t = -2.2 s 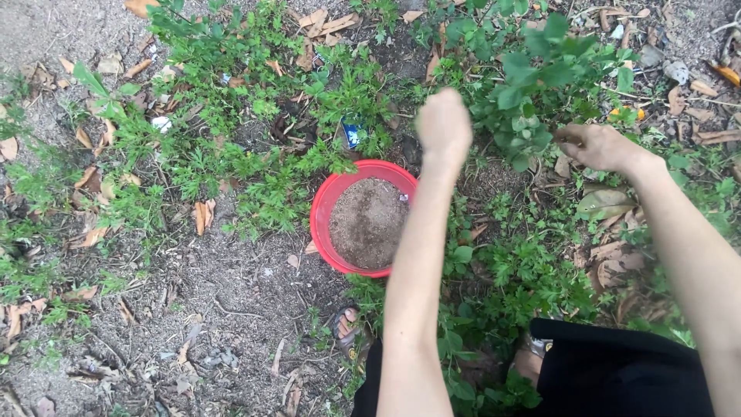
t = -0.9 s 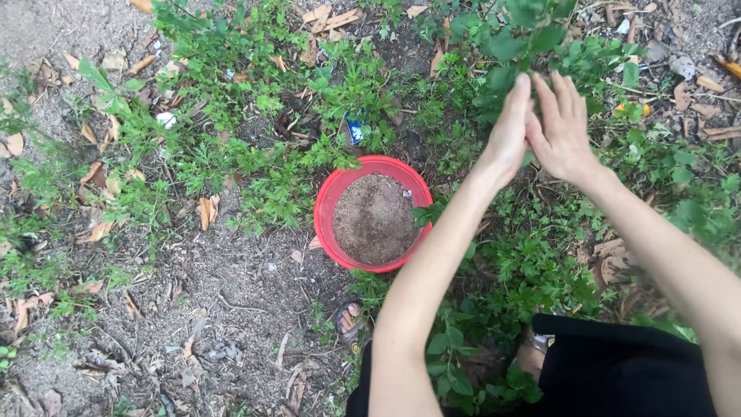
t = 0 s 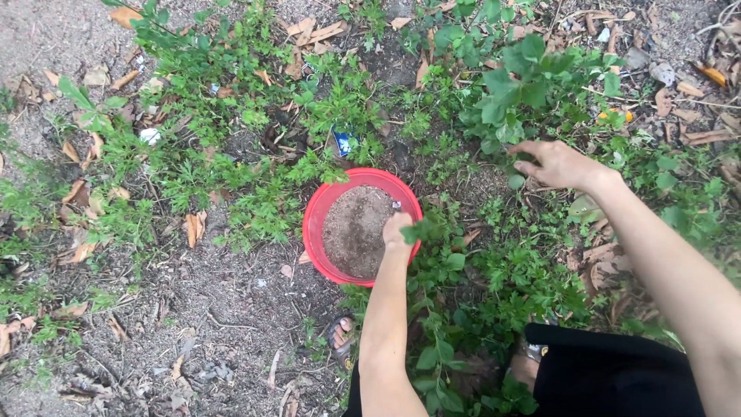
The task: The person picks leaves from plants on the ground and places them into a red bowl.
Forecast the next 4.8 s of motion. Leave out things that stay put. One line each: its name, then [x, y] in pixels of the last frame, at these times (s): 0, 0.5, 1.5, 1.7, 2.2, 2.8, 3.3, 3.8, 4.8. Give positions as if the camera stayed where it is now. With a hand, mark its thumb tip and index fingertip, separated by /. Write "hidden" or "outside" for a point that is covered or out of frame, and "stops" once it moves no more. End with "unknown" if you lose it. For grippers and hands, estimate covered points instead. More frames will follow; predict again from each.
tall broad-leaved green plant: [523, 81] [537, 63] [557, 61] [522, 73] [546, 63] [523, 75] [523, 75] [523, 75] [533, 63]
left hand: [409, 221]/[410, 223] [536, 103]/[545, 100] [537, 99]/[541, 102] [443, 108]/[447, 110] [544, 107]/[553, 100] [461, 125]/[466, 132] [443, 123]/[445, 115] [409, 226]/[405, 228] [550, 90]/[557, 68]
right hand: [514, 167]/[511, 150] [547, 150]/[544, 136] [553, 148]/[556, 134] [549, 145]/[546, 130] [551, 146]/[551, 132] [541, 146]/[538, 129] [540, 146]/[535, 129] [536, 154]/[539, 132] [546, 153]/[550, 141]

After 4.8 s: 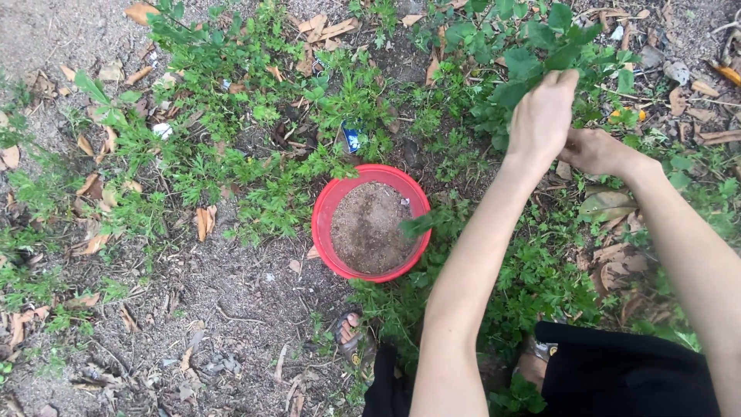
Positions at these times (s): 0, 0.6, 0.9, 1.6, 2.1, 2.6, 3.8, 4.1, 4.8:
tall broad-leaved green plant: [544, 60] [542, 77] [559, 55] [559, 57] [527, 79] [594, 58] [512, 60] [530, 76] [530, 76]
left hand: [561, 88]/[569, 66] [486, 110]/[499, 108] [532, 96]/[549, 81] [555, 100]/[571, 79] [400, 117]/[404, 112] [567, 102]/[585, 76] [547, 115]/[554, 89] [457, 172]/[461, 173] [408, 227]/[409, 228]

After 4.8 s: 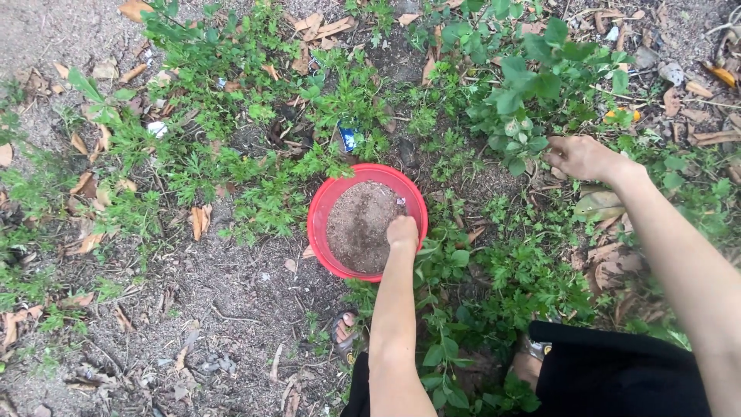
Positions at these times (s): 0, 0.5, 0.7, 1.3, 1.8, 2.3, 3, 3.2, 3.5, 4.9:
tall broad-leaved green plant: [535, 72] [535, 72] [535, 72] [529, 58] [536, 64] [528, 67] [525, 62] [520, 67] [548, 47] [491, 71]
left hand: [409, 225]/[409, 226] [432, 170]/[434, 171] [468, 134]/[478, 134] [509, 82]/[522, 93] [557, 94]/[569, 100] [446, 96]/[456, 78] [473, 81]/[486, 72] [454, 87]/[459, 74] [493, 93]/[500, 75] [412, 216]/[406, 217]
right hand: [545, 156]/[547, 141] [540, 154]/[544, 146] [526, 143]/[522, 129] [554, 101]/[542, 87] [571, 111]/[559, 97] [590, 76]/[584, 72] [632, 74]/[629, 59] [549, 107]/[544, 93] [523, 99]/[517, 79] [565, 110]/[557, 105]

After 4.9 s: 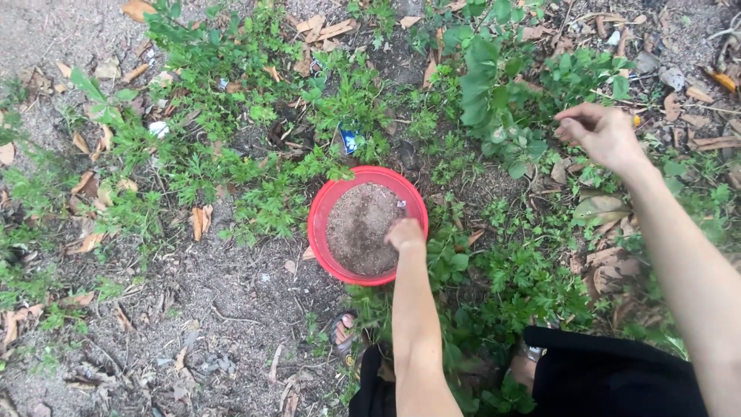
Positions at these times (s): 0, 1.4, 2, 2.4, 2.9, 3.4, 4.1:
tall broad-leaved green plant: [492, 81] [548, 74] [511, 76] [573, 67] [515, 50] [549, 71] [528, 71]
left hand: [411, 225]/[405, 225] [502, 96]/[510, 106] [443, 101]/[452, 94] [527, 104]/[540, 105] [517, 105]/[522, 105] [461, 100]/[467, 93] [566, 101]/[576, 83]
right hand: [567, 123]/[559, 117] [576, 117]/[566, 111] [573, 115]/[561, 110] [551, 123]/[541, 113] [578, 105]/[568, 102] [538, 116]/[525, 110] [619, 74]/[594, 84]

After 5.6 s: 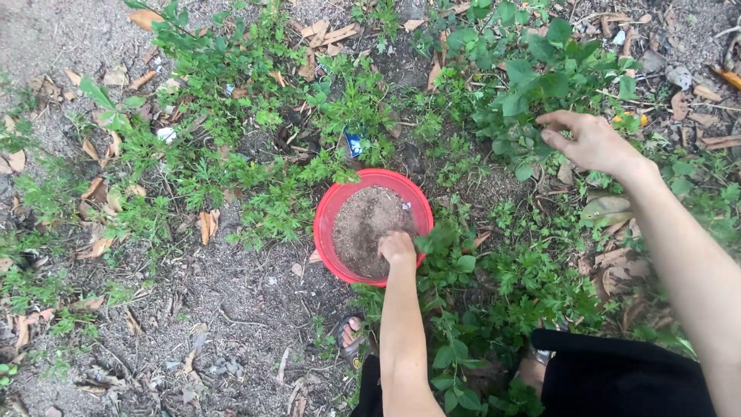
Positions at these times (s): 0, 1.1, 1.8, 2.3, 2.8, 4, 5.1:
tall broad-leaved green plant: [544, 76] [544, 76] [549, 78] [576, 63] [530, 90] [595, 66] [551, 86]
left hand: [401, 238]/[393, 236] [427, 89]/[433, 77] [490, 83]/[497, 82] [529, 97]/[546, 86] [480, 137]/[485, 142] [544, 91]/[565, 45] [399, 240]/[400, 242]
right hand: [542, 136]/[539, 118] [568, 134]/[561, 122] [577, 136]/[568, 122] [558, 135]/[550, 119] [574, 137]/[566, 123] [573, 142]/[566, 128] [601, 143]/[595, 126]

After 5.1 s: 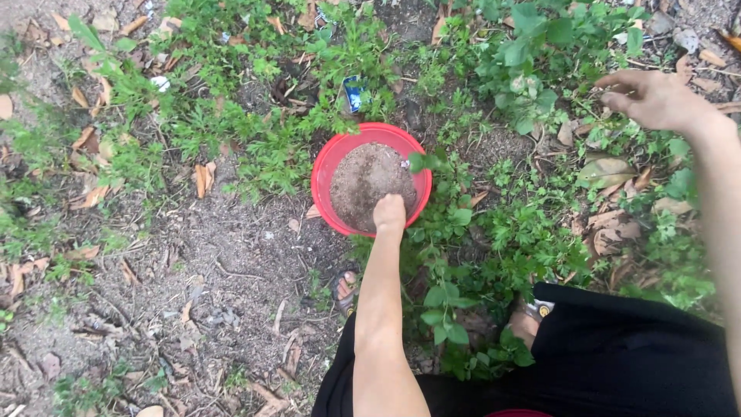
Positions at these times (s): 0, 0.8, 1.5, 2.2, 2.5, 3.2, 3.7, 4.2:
tall broad-leaved green plant: [538, 41] [538, 41] [577, 7] [539, 13] outside outside outside outside
left hand: [395, 202]/[396, 205] [406, 29]/[414, 13] [532, 35]/[541, 38] [471, 37]/[479, 37] [568, 28]/[576, 12] outside outside [474, 29]/[482, 17]
right hand: [603, 99]/[598, 83] [532, 105]/[524, 95] [562, 86]/[551, 77] [563, 79]/[554, 71] [579, 85]/[575, 79] [577, 72]/[568, 63] [584, 81]/[577, 72] [583, 73]/[573, 64]

